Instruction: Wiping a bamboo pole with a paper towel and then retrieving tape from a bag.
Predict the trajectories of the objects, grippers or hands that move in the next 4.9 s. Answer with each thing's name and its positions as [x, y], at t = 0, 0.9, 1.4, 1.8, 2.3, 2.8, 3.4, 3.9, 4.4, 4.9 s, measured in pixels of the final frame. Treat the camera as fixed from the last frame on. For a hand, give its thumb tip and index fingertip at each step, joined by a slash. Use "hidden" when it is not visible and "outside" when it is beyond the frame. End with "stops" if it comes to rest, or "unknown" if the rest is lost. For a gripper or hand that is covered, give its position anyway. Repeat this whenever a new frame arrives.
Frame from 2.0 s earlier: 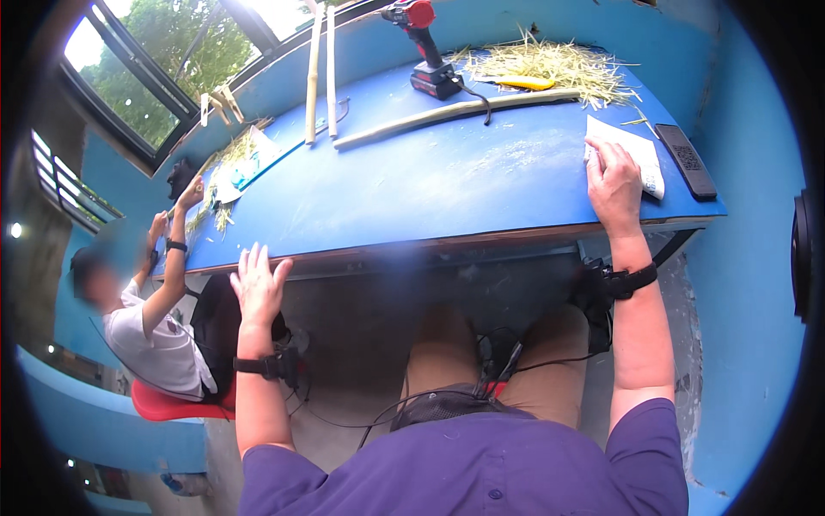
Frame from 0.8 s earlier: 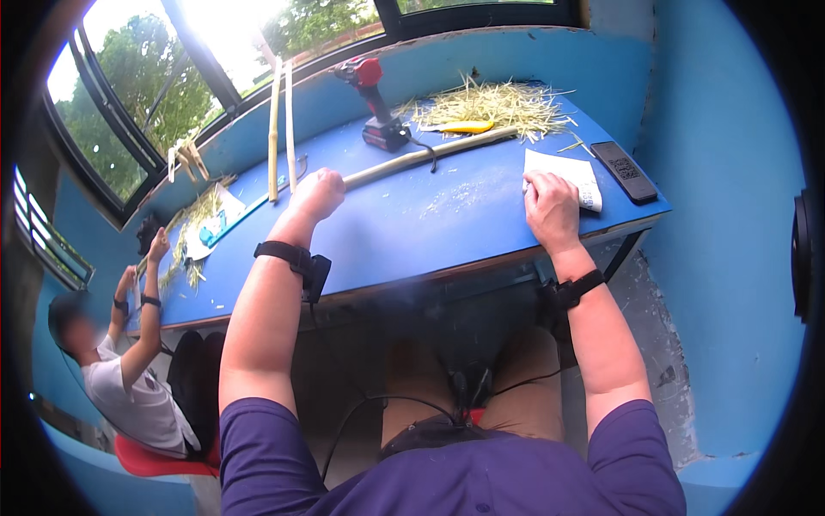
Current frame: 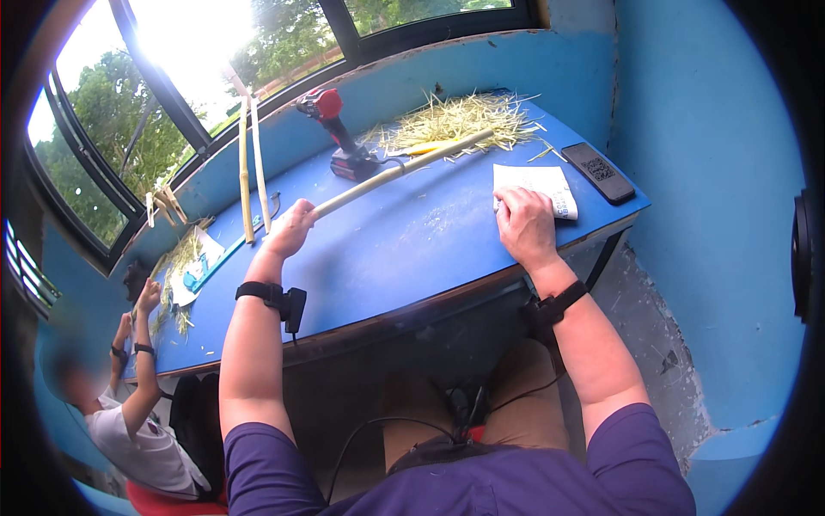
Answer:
long pale bamboo pole: [389, 175] [299, 248] [310, 219] [318, 241] [328, 245] [325, 232] [323, 237] [318, 248] stops
folded white paper sheet: [538, 190] [538, 190] [538, 190] [538, 190] [538, 190] [525, 185] [514, 175] [508, 166] [475, 114] [464, 110]
left hand: [314, 215]/[309, 214] [235, 306]/[233, 311] [261, 261]/[254, 265] [263, 294]/[256, 293] [282, 295]/[276, 287] stops
right hand: [499, 203]/[498, 198] [499, 203]/[497, 197] [500, 202]/[499, 198] [499, 201]/[498, 196] [502, 202]/[500, 194] [527, 207]/[518, 181] [538, 172]/[520, 159] [530, 169]/[507, 154] [503, 130]/[504, 123] [487, 123]/[483, 107]

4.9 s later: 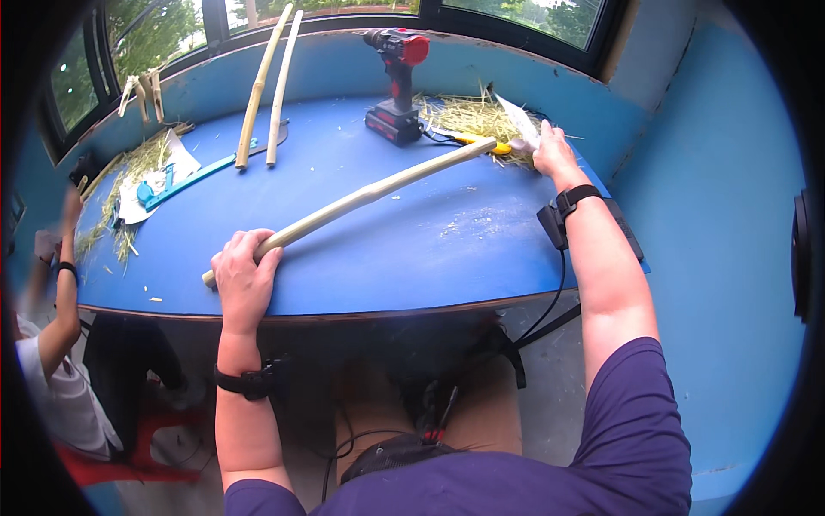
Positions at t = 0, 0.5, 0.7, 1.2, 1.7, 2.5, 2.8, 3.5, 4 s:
long pale bamboo pole: [351, 203] [364, 216] [401, 224] [414, 223] [431, 216] [414, 219] [421, 219] [439, 237] [436, 238]
folded white paper sheet: [521, 124] [510, 140] stops
left hand: [273, 254]/[268, 243] [281, 254]/[276, 240] [279, 257]/[271, 236] [267, 244]/[253, 211] [216, 229]/[225, 206] [217, 228]/[230, 241] [237, 224]/[245, 211] [290, 254]/[282, 249] [325, 260]/[311, 251]
right hand: [538, 145]/[538, 129] [519, 183]/[513, 166] [543, 209]/[545, 196] [567, 225]/[569, 198] [576, 219]/[572, 203] [588, 213]/[578, 215] [582, 216]/[573, 210] [575, 212]/[566, 213] [557, 218]/[557, 209]

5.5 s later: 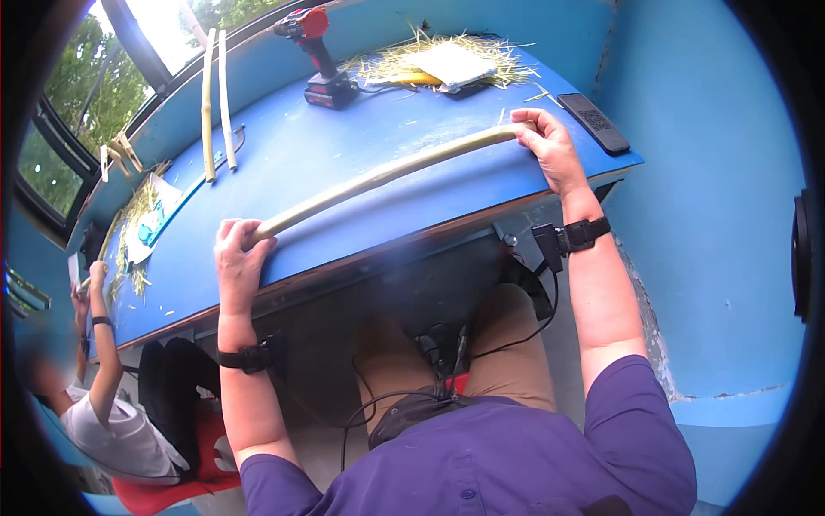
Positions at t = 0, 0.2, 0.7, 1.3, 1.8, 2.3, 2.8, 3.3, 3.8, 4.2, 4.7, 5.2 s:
long pale bamboo pole: [379, 177] [386, 174] [391, 175] [388, 179] [377, 178] [373, 180] [379, 185] [375, 182] [382, 164] [359, 179] stops
left hand: [268, 241]/[260, 227] [269, 236]/[262, 224] [267, 237]/[261, 230] [270, 239]/[263, 230] [263, 238]/[252, 225] [264, 242]/[256, 226] [265, 240]/[256, 226] [261, 237]/[256, 226] [260, 225]/[255, 214] [212, 211]/[219, 211] [228, 308]/[265, 276] [312, 355]/[300, 336]
right hand: [518, 128]/[513, 117] [524, 123]/[517, 115] [529, 124]/[522, 115] [526, 129]/[524, 112] [527, 128]/[524, 109] [518, 133]/[521, 118] [513, 132]/[510, 116] [493, 157]/[491, 139] [516, 122]/[516, 106] [556, 116]/[546, 118] [469, 240]/[421, 248] [298, 345]/[294, 362]

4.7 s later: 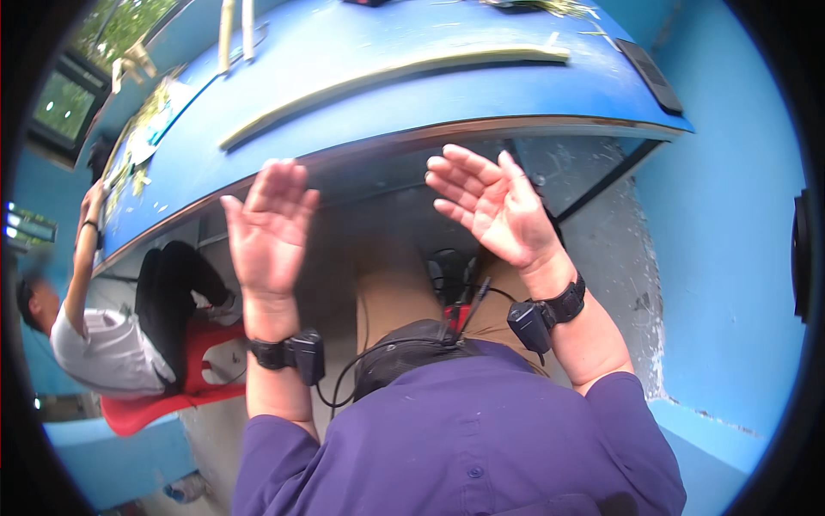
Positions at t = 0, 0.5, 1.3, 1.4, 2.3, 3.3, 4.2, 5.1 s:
left hand: [222, 199]/[268, 164] [310, 261]/[301, 240] [260, 271]/[285, 248] [245, 271]/[269, 246] [274, 257]/[286, 248] [290, 245]/[307, 234] [252, 260]/[278, 244] [346, 266]/[351, 237]
right hand: [504, 151]/[448, 151] [297, 250]/[290, 268] [288, 277]/[285, 276] [302, 248]/[299, 250] [279, 244]/[270, 259] [301, 228]/[300, 241] [409, 202]/[404, 200] [619, 237]/[615, 227]

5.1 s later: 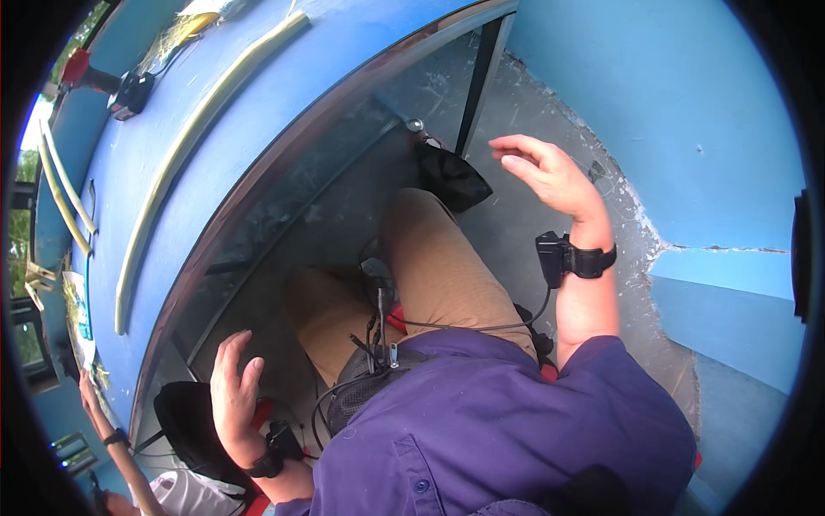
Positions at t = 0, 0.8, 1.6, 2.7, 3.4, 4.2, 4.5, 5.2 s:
black fabric bag: hidden hidden [525, 331] [552, 300] [561, 259] [456, 286] [418, 330] [462, 381]
left hand: [257, 363]/[245, 335] [240, 313]/[248, 302] [257, 299]/[251, 286] [281, 295]/[283, 271] [269, 306]/[265, 281] [373, 302]/[380, 258] [381, 305]/[389, 252] [370, 378]/[380, 333]
right hand: [506, 158]/[498, 145] [542, 149]/[498, 150] [558, 290]/[555, 288] [576, 320]/[576, 321] [637, 266]/[620, 239] [578, 313]/[495, 257] [525, 333]/[481, 269] [426, 368]/[383, 314]

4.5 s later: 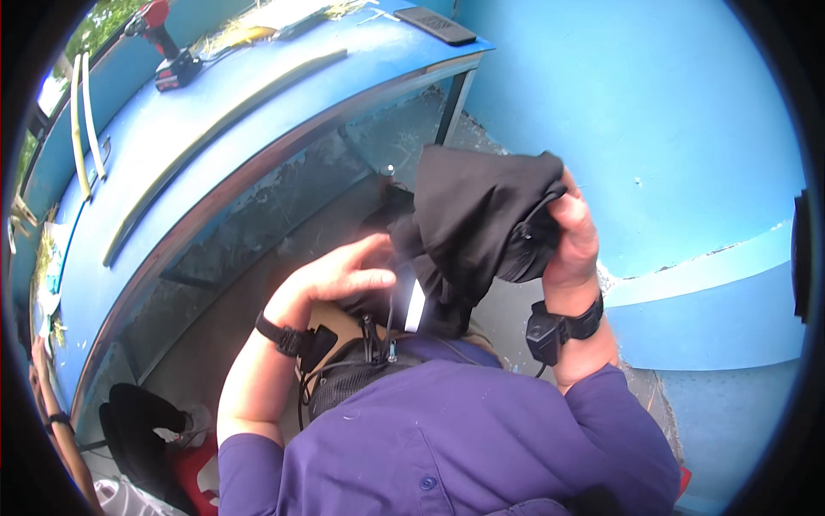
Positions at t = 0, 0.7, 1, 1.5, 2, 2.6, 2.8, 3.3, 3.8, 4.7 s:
black fabric bag: [474, 232] [492, 326] [480, 324] [480, 326] [396, 292] [383, 288] [404, 285] [420, 274] [455, 253] [480, 263]
left hand: [393, 281]/[394, 244] [388, 349]/[393, 308] [394, 349]/[393, 309] [411, 344]/[402, 308] [487, 324]/[473, 291] [511, 306]/[491, 277] [526, 293]/[506, 265] [506, 263]/[471, 225] [449, 259]/[438, 235] [454, 325]/[460, 280]
right hand: [562, 201]/[528, 158] [487, 263]/[446, 216] [458, 274]/[417, 229] [429, 297]/[383, 249] [481, 296]/[441, 255] [486, 301]/[448, 270] [506, 289]/[474, 259] [530, 256]/[498, 182] [585, 188]/[525, 159] [587, 205]/[546, 203]

